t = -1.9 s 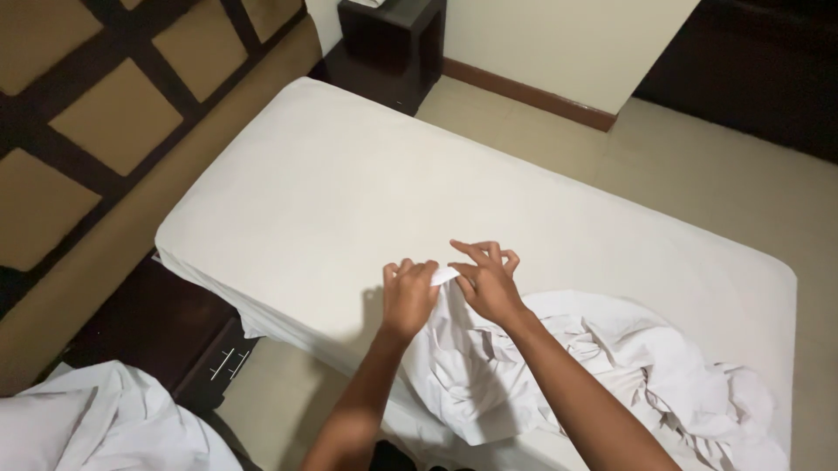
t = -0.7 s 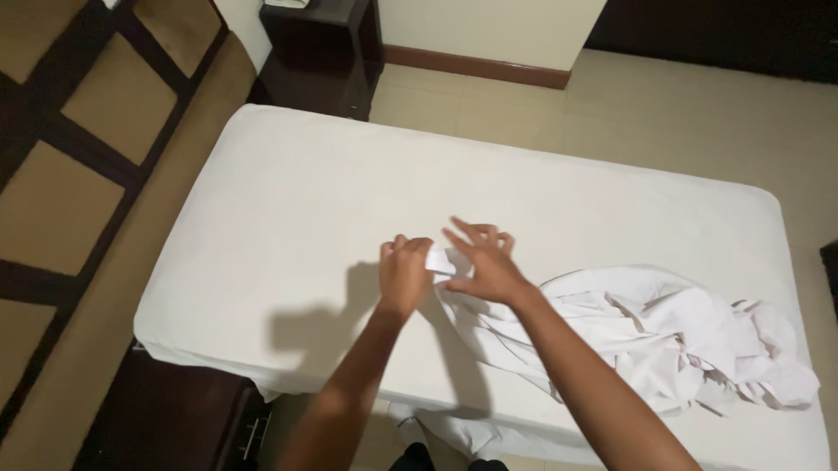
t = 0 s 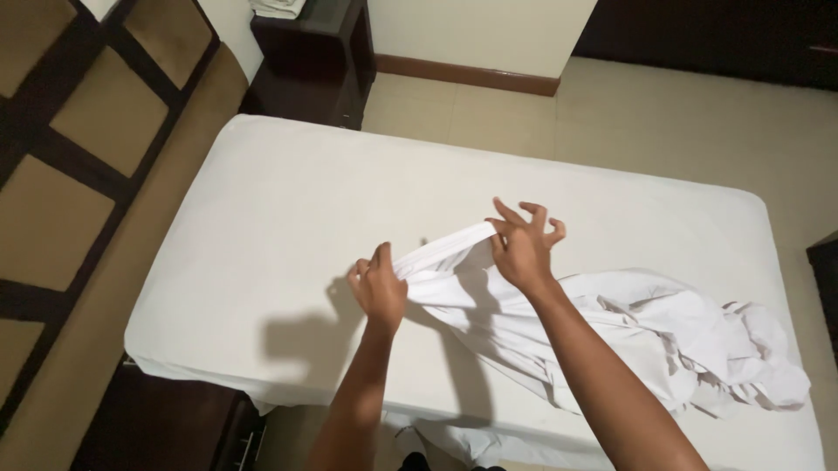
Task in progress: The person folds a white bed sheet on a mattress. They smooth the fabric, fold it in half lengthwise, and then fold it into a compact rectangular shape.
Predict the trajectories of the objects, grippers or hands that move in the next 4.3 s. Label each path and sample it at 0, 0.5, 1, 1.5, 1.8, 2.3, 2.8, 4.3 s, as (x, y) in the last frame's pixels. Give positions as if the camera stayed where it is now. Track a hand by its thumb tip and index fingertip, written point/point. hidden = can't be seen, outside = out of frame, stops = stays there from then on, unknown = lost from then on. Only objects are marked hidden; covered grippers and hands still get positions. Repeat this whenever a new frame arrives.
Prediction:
white bed sheet: (615, 334) (578, 328) (616, 333) (621, 335) (622, 330) stops
left hand: (394, 279)/(387, 248) (369, 292)/(351, 260) (375, 260)/(376, 242) (418, 261)/(422, 245) (418, 266)/(416, 248) (417, 259)/(422, 244) (446, 275)/(450, 275) (462, 279)/(463, 255)
right hand: (493, 236)/(488, 226) (551, 215)/(544, 204) (507, 268)/(509, 227) (458, 265)/(439, 250) (478, 254)/(464, 240) (501, 257)/(491, 241) (490, 270)/(480, 233) (493, 276)/(487, 258)

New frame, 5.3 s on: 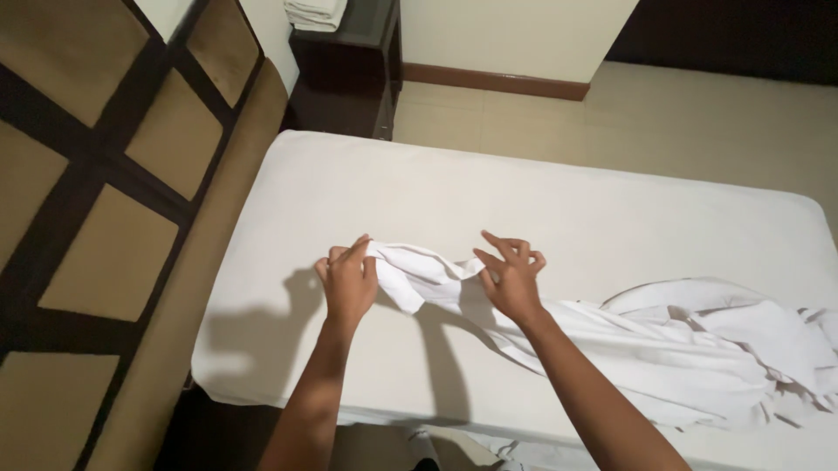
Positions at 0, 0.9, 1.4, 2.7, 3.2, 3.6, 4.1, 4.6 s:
white bed sheet: (626, 351) (614, 346) (610, 345) (589, 342) (589, 342) (582, 335) (579, 329) (573, 324)
left hand: (368, 260)/(370, 242) (355, 272)/(352, 280) (343, 300)/(339, 301) (405, 331)/(402, 313) (422, 340)/(415, 313) (422, 298)/(421, 295) (429, 253)/(427, 247) (442, 290)/(438, 274)
right hand: (485, 275)/(477, 256) (471, 285)/(460, 254) (474, 313)/(463, 282) (495, 335)/(501, 306) (464, 349)/(474, 310) (501, 296)/(497, 276) (508, 304)/(490, 278) (470, 316)/(468, 288)

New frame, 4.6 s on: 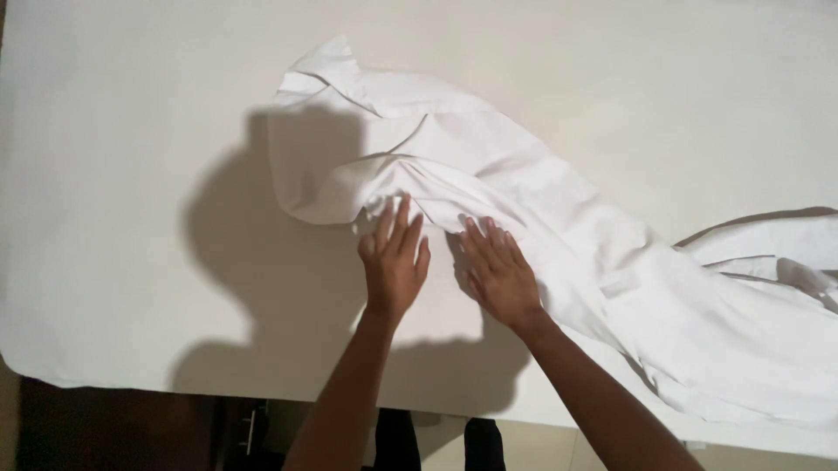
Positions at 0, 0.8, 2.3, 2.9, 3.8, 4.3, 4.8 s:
white bed sheet: (615, 272) (624, 272) (606, 270) (599, 271) (610, 273) (613, 287) (610, 306)
left hand: (423, 240)/(416, 214) (421, 238)/(429, 229) (410, 251)/(407, 257) (384, 179)/(377, 169) (430, 268)/(431, 236) (445, 288)/(456, 260) (461, 366)/(466, 326)
right hand: (468, 274)/(465, 233) (494, 238)/(494, 210) (465, 278)/(461, 227) (445, 237)/(448, 185) (489, 264)/(481, 222) (509, 301)/(505, 263) (461, 373)/(466, 307)

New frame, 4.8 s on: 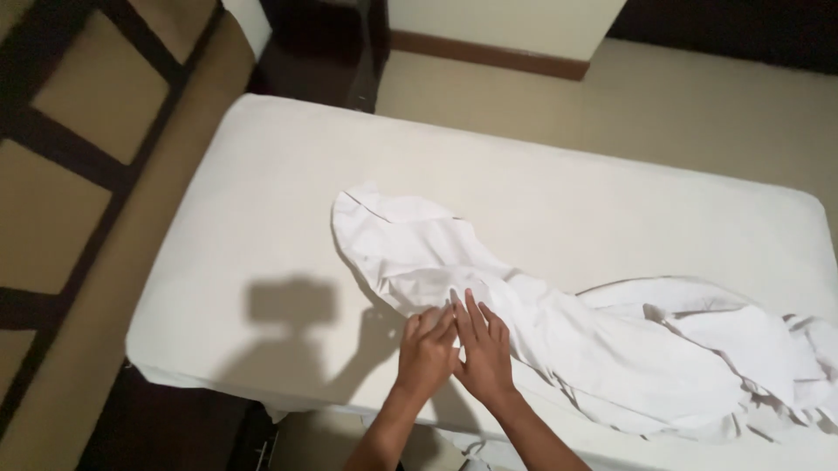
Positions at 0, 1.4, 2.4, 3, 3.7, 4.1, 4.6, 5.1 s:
white bed sheet: (570, 334) (540, 353) (585, 345) (559, 349) (596, 343) (587, 349) (597, 349) (616, 349)
left hand: (452, 346)/(457, 314) (383, 316)/(382, 304) (356, 280)/(361, 267) (386, 303)/(389, 288) (372, 292)/(375, 278) (449, 351)/(442, 288) (437, 303)/(440, 293) (397, 274)/(399, 267)
right hand: (453, 355)/(458, 301) (417, 310)/(407, 278) (503, 315)/(489, 293) (402, 311)/(403, 297) (511, 309)/(516, 291) (478, 325)/(475, 292) (499, 321)/(506, 283) (533, 333)/(539, 293)

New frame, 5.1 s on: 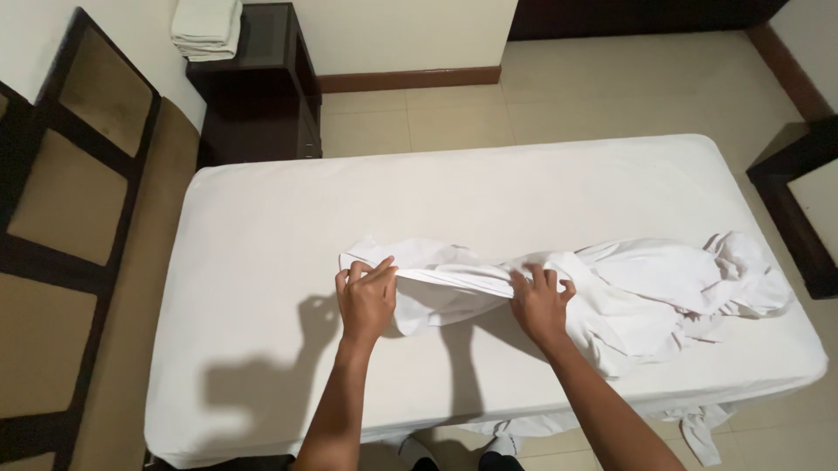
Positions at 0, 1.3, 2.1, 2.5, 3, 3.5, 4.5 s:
white bed sheet: (583, 290) (581, 292) (555, 298) (560, 298) (570, 295) (573, 299) (590, 282)
left hand: (394, 278)/(394, 271) (428, 292)/(430, 282) (437, 290)/(437, 278) (438, 292)/(439, 285) (392, 273)/(390, 265) (471, 321)/(457, 281) (420, 277)/(425, 261)
right hand: (518, 300)/(514, 266) (503, 266)/(504, 259) (441, 292)/(442, 279) (482, 286)/(476, 270) (499, 305)/(502, 285) (502, 299)/(493, 282) (558, 308)/(554, 288)

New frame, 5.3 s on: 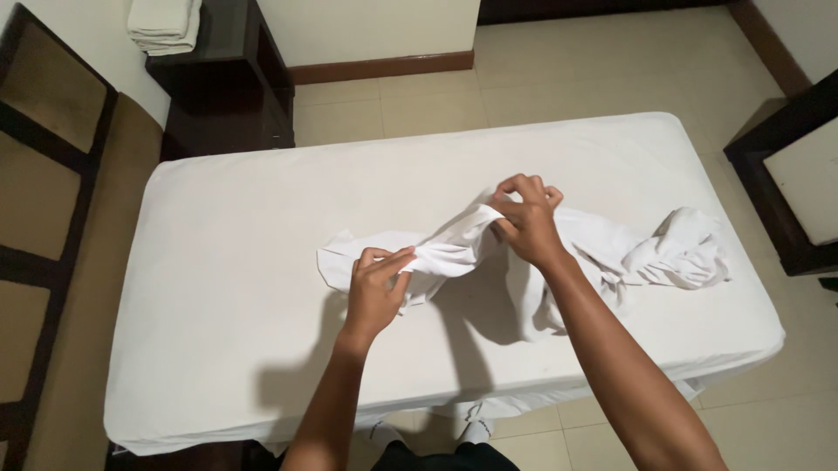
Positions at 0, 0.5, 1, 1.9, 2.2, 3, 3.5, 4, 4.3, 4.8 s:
white bed sheet: (557, 262) (527, 269) (518, 273) (515, 271) (519, 271) (534, 269) (529, 274) (534, 275) (530, 282) (520, 280)
left hand: (408, 272)/(415, 254) (410, 277)/(413, 260) (416, 275)/(417, 262) (413, 279)/(414, 265) (412, 283)/(413, 270) (401, 262)/(402, 251) (431, 275)/(419, 246) (472, 278)/(456, 244) (484, 279)/(482, 267) (483, 277)/(485, 270)
right hand: (491, 215)/(488, 212) (451, 252)/(450, 239) (421, 282)/(423, 270) (428, 277)/(429, 272) (441, 267)/(448, 257) (469, 284)/(472, 276) (472, 263)/(464, 253) (478, 251)/(474, 247) (494, 248)/(487, 228) (501, 236)/(499, 222)

